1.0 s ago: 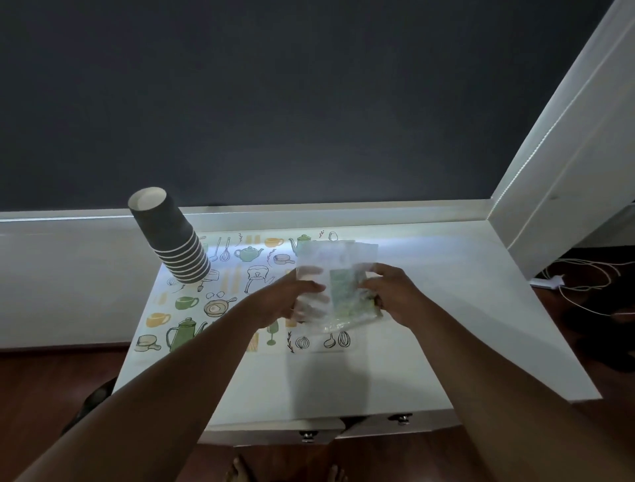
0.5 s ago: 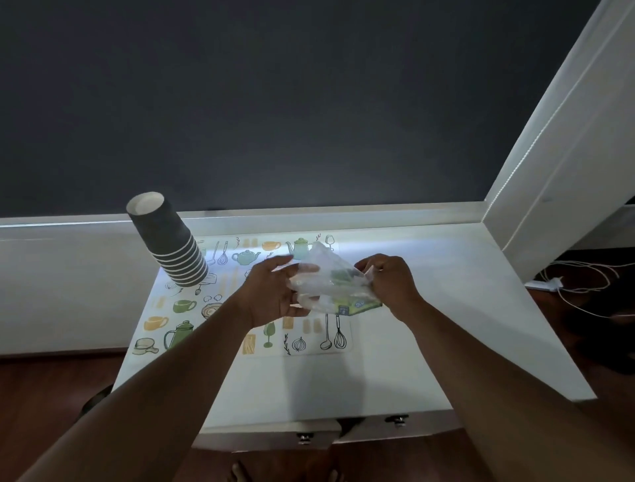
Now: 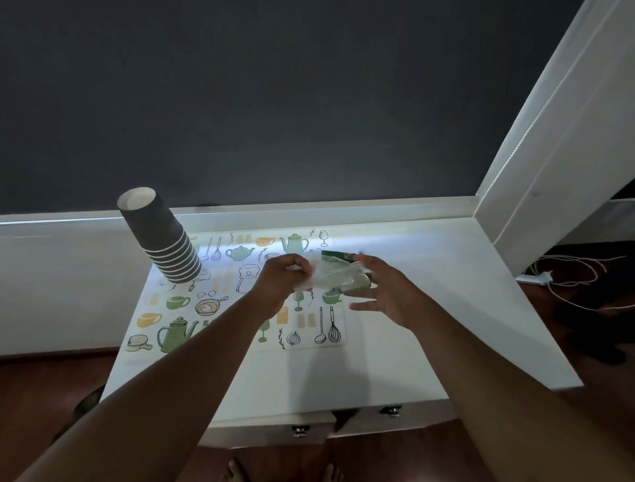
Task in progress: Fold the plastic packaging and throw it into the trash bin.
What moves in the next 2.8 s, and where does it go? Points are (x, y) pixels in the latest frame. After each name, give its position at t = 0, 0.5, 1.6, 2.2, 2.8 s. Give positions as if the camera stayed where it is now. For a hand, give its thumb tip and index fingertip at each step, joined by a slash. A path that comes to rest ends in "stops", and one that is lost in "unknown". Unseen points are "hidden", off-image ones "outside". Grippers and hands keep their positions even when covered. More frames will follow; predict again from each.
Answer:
clear plastic packaging with green label: (334, 271) (302, 274) (27, 319) (110, 389) (130, 408)
left hand: (307, 280)/(308, 275) (285, 280)/(286, 281) outside/(8, 324) (89, 399)/(94, 394) (107, 393)/(112, 404)
right hand: (356, 259)/(347, 265) (327, 284)/(322, 272) (76, 312)/(60, 306) (129, 369)/(137, 364) (142, 386)/(156, 375)

